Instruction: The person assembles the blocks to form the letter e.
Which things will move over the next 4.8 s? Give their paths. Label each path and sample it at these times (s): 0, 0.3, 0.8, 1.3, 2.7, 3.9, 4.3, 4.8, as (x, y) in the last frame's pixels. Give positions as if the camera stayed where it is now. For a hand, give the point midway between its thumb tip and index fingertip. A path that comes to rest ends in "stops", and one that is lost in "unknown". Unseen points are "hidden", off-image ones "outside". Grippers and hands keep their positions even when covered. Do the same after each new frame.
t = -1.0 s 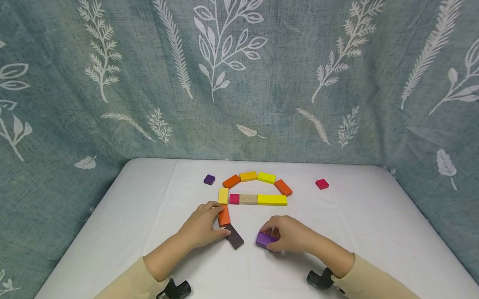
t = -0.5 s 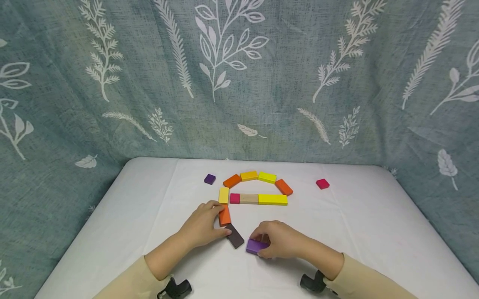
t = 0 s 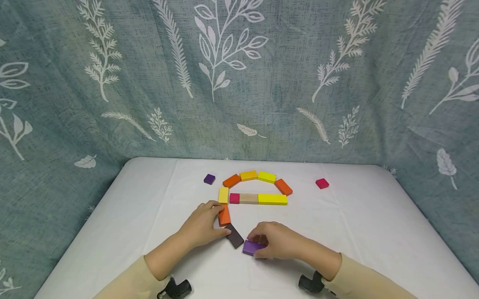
small dark purple square block: (210, 179) (210, 179) (210, 179) (210, 179) (210, 179) (209, 178) (210, 181) (226, 193)
left hand: (234, 216) (234, 216) (234, 216) (234, 216) (223, 187) (218, 176) (219, 180) (235, 191)

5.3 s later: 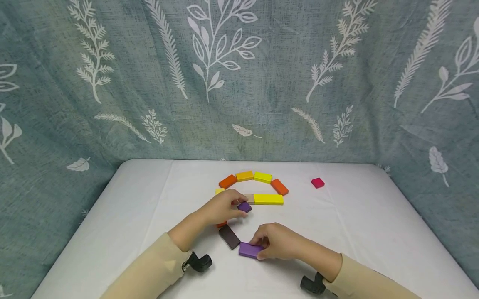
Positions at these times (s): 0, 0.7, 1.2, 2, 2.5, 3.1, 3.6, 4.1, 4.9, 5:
small dark purple square block: (244, 207) (247, 214) (246, 214) (247, 214) (247, 214) (247, 214) (247, 214) (247, 213) (264, 227) (267, 231)
left hand: (253, 205) (256, 211) (255, 210) (237, 217) (237, 233) stops

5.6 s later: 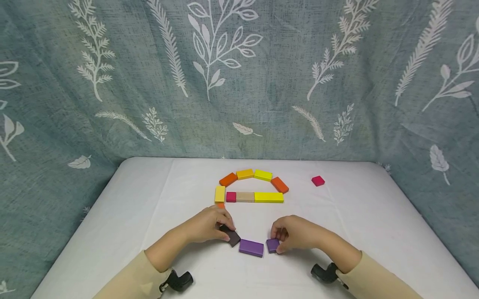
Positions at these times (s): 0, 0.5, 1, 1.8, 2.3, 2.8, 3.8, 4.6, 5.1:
small pink-red square block: (318, 180) (318, 180) (318, 180) (318, 180) (318, 180) (318, 179) (312, 191) (299, 224) (291, 242)
left hand: (238, 232) (238, 232) (238, 232) (239, 232) (244, 237) (247, 240) stops
right hand: (279, 242) (277, 247) (276, 248) (291, 212) (314, 182) (319, 178) (313, 191) (300, 222) (294, 239)

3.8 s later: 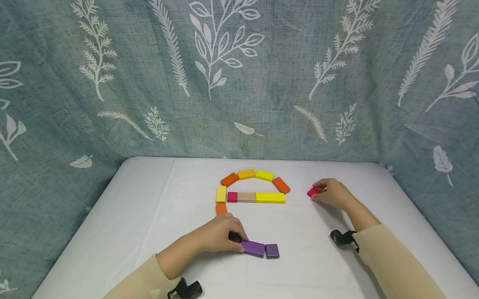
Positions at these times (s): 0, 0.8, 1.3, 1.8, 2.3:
small pink-red square block: (314, 192) (301, 225) (292, 242) (286, 249) (285, 249)
right hand: (314, 191) (301, 222) (295, 239) (289, 246) (287, 247)

